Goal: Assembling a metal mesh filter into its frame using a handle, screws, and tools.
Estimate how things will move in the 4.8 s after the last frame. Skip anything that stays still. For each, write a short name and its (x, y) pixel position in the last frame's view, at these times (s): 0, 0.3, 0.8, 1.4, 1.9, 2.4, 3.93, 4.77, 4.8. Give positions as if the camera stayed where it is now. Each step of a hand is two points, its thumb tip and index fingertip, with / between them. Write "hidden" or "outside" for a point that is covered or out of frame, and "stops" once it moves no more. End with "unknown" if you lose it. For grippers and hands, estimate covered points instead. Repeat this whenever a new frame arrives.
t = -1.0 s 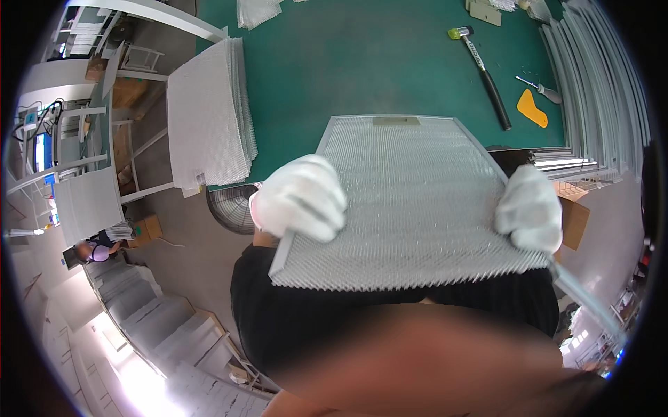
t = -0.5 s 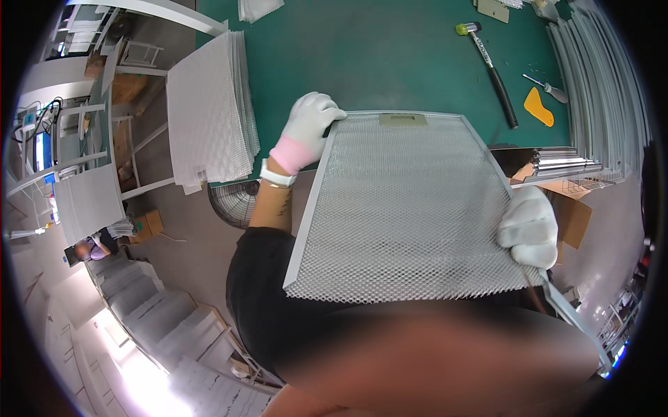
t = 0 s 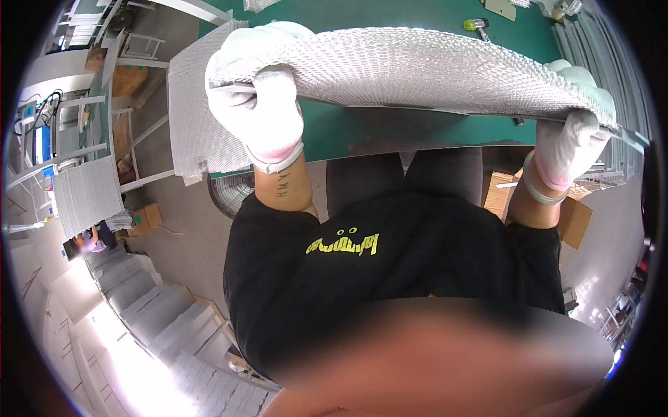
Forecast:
metal mesh filter with frame: (407, 73) (422, 64) (428, 62) (431, 77) (402, 92) (396, 85) (325, 54) (362, 44) (367, 43)
hammer with black handle and yellow-green head: (484, 34) (484, 34) (484, 34) (484, 34) (484, 34) (484, 34) (501, 49) (613, 151) (625, 166)
left hand: (281, 72)/(276, 48) (271, 55)/(275, 38) (286, 37)/(287, 22) (291, 56)/(290, 46) (313, 51)/(268, 20) (320, 25)/(236, 15) (498, 95)/(539, 93) (492, 63)/(497, 40) (494, 64)/(499, 41)
right hand: (585, 116)/(566, 71) (570, 92)/(554, 66) unknown

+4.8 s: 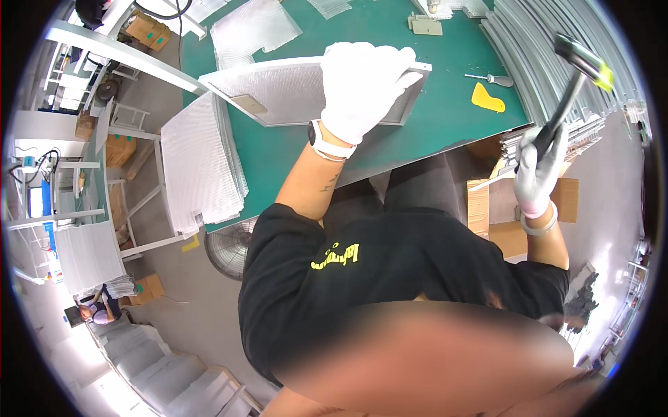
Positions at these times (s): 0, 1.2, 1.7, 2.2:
hammer with black handle and yellow-green head: (566, 102) (444, 91) (450, 107) (450, 107)
beige mounted screwdriving machine: (428, 6) hidden hidden (369, 33)
left hand: (409, 77)/(405, 56) (425, 94)/(403, 92) (427, 81)/(406, 90) (426, 77)/(424, 69)
right hand: (511, 144)/(517, 113) (457, 94)/(453, 63) unknown

